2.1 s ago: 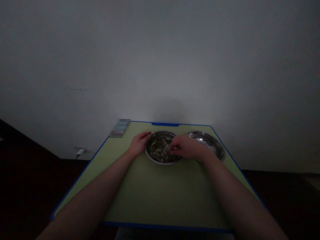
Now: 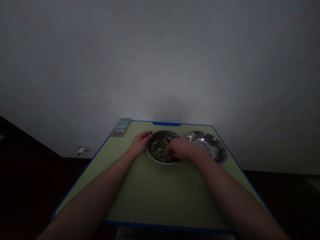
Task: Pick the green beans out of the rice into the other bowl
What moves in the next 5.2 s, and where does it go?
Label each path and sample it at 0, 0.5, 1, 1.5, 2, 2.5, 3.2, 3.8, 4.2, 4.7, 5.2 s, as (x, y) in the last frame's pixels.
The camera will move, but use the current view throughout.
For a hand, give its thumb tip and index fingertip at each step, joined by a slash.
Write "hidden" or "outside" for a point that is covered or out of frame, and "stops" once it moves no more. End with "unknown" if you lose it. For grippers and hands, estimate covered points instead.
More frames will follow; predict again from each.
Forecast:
small green mung bean: hidden hidden hidden (166, 153) (170, 147) (191, 140) (200, 143) hidden hidden hidden hidden
right hand: (175, 155)/(170, 155) (172, 152)/(172, 153) (173, 151)/(170, 152) (169, 152)/(167, 152) (174, 149)/(172, 150) (192, 140)/(192, 145) (201, 144)/(198, 144) (187, 148)/(183, 148) (170, 155)/(165, 157) (166, 156)/(162, 159) (169, 153)/(163, 154)

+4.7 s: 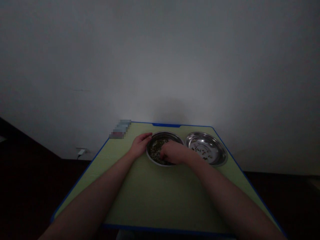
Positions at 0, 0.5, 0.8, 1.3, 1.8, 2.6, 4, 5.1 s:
small green mung bean: hidden hidden hidden hidden (163, 158) (187, 145) (199, 146) hidden
right hand: (166, 158)/(162, 160) (169, 155)/(162, 156) (168, 157)/(163, 157) (167, 157)/(164, 158) (166, 158)/(164, 159) (189, 146)/(191, 150) (198, 146)/(198, 147) (174, 156)/(172, 157)

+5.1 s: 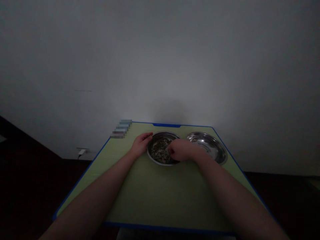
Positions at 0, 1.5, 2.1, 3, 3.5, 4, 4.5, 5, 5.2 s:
small green mung bean: (170, 155) (186, 148) (203, 147) hidden hidden hidden hidden hidden hidden
small green mung bean: hidden hidden hidden hidden hidden hidden (173, 153) (177, 150) (187, 144)
right hand: (174, 155)/(173, 156) (186, 148)/(188, 149) (203, 147)/(203, 148) (176, 154)/(175, 154) (171, 158)/(170, 152) (174, 155)/(172, 154) (178, 153)/(175, 155) (181, 151)/(178, 151) (188, 143)/(188, 145)

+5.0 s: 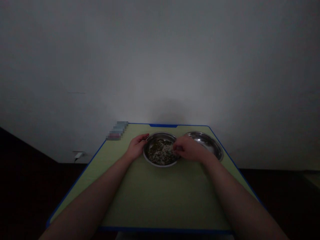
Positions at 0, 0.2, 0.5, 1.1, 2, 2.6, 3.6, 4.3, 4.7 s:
small green mung bean: (174, 151) (183, 144) (196, 145) (199, 147) hidden hidden hidden hidden hidden
small green mung bean: hidden hidden hidden hidden hidden (167, 155) (192, 146) (198, 147) hidden
right hand: (177, 151)/(175, 152) (184, 144)/(185, 145) (198, 145)/(196, 145) (201, 147)/(198, 147) (172, 157)/(172, 154) (172, 157)/(171, 156) (193, 145)/(195, 148) (199, 147)/(198, 146) (198, 147)/(197, 147)

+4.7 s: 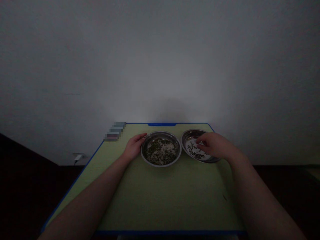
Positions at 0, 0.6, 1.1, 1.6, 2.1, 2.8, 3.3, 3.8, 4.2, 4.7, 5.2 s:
small green mung bean: hidden hidden hidden (165, 153) (168, 147) (197, 144) (198, 146) hidden hidden hidden hidden
left hand: (147, 138)/(148, 134) (148, 137)/(148, 134) (147, 138)/(149, 134) (148, 138)/(149, 134) (147, 141)/(149, 134) (147, 141)/(149, 134) (147, 141)/(147, 134) (147, 137)/(149, 130) (148, 138)/(150, 130) (141, 131)/(144, 132) (144, 131)/(145, 135)
right hand: (198, 145)/(197, 145) (177, 149)/(175, 151) (173, 155)/(170, 155) (170, 152)/(169, 154) (173, 148)/(169, 149) (197, 143)/(199, 147) (198, 145)/(200, 149) (198, 146)/(200, 148) (199, 146)/(200, 148) (186, 148)/(186, 149) (174, 152)/(171, 149)

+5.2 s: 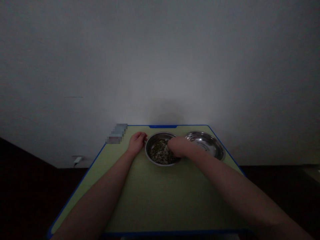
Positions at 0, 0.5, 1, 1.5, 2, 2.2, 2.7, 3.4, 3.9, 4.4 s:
small green mung bean: hidden (172, 152) (184, 148) (199, 147) (200, 146) hidden hidden hidden hidden hidden
small green mung bean: hidden hidden hidden hidden hidden hidden hidden (170, 154) (171, 151) (200, 143)
right hand: (175, 153)/(173, 150) (176, 152)/(173, 154) (187, 149)/(184, 151) (201, 147)/(199, 147) (202, 146)/(201, 148) (201, 147)/(201, 148) (185, 150)/(184, 151) (174, 154)/(172, 156) (176, 151)/(172, 154) (201, 143)/(201, 145)

